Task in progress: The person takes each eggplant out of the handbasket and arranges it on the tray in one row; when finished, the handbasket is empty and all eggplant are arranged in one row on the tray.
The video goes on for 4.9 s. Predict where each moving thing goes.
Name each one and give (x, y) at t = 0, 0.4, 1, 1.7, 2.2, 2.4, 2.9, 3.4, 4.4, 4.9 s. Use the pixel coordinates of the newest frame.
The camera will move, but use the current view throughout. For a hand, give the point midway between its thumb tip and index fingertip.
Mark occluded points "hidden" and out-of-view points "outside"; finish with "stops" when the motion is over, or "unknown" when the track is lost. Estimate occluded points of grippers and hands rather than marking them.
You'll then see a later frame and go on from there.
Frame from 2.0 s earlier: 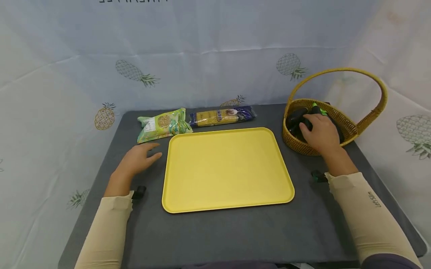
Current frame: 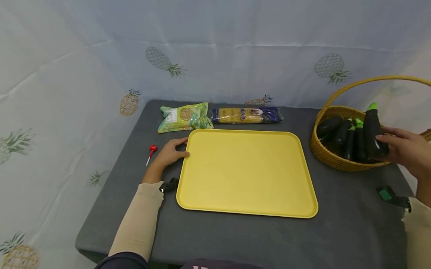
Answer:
dark eggplant with green stem: (374, 136) (325, 141) (227, 150) (201, 149) (194, 151) stops
right hand: (383, 130) (330, 143) (226, 152) (198, 147) (210, 143) (239, 138) (307, 125) (359, 120) unknown

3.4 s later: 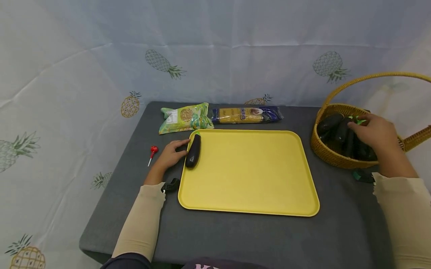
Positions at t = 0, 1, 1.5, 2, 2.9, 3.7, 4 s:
dark eggplant with green stem: (362, 146) hidden hidden (363, 138) (224, 150) (208, 152) (211, 153)

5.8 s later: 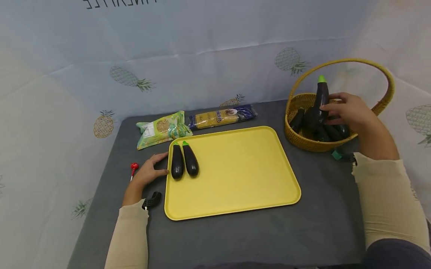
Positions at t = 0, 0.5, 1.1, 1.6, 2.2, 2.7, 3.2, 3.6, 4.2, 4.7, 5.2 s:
dark eggplant with green stem: (321, 101) (263, 134) (213, 152) (203, 156) stops
dark eggplant with green stem: (310, 120) (310, 120) (310, 120) (310, 120) (310, 120) (310, 120) (310, 120) (318, 117) (289, 131) (242, 151) (221, 153)
right hand: (326, 98) (265, 130) (213, 151) (204, 154) (275, 117) (310, 109) (313, 111) (324, 108) (294, 127) (244, 148) (222, 151)

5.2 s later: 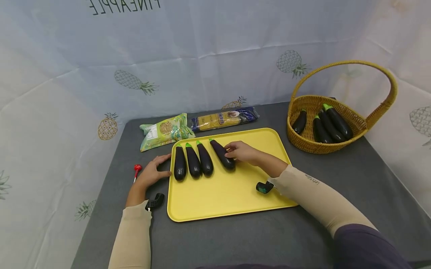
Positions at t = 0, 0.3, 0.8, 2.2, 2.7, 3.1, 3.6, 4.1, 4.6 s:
dark eggplant with green stem: (300, 123) (300, 123) (300, 123) (302, 124) (311, 118) (304, 125) (258, 150) (233, 155) (227, 155)
right hand: (224, 152) (220, 153) (229, 148) (301, 125) (316, 115) (310, 124) (260, 150) (235, 156) (228, 156)

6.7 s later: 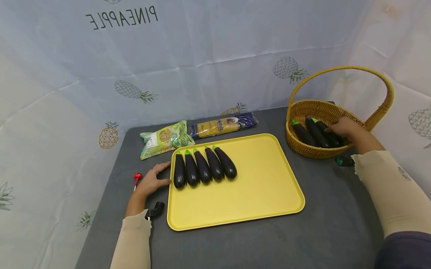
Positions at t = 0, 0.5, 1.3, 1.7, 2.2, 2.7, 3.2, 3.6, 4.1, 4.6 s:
dark eggplant with green stem: (335, 135) (334, 120) (297, 133) (276, 143) (253, 155) (240, 157) (238, 159) stops
right hand: (332, 127) (337, 111) (297, 124) (275, 136) (249, 149) (237, 153) (234, 153) (246, 148) (298, 124) (318, 126)

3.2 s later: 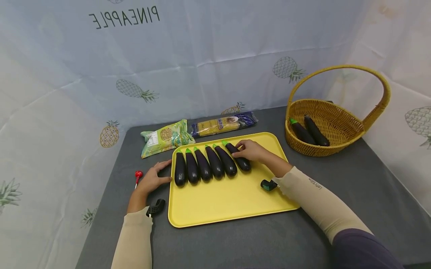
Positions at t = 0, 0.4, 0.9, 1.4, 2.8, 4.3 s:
slender purple eggplant with pale stem: (317, 132) (317, 132) (317, 132) (319, 132) (322, 122) (275, 141)
right hand: (234, 152) (246, 146) (297, 123) (316, 125) (330, 116) (278, 137)

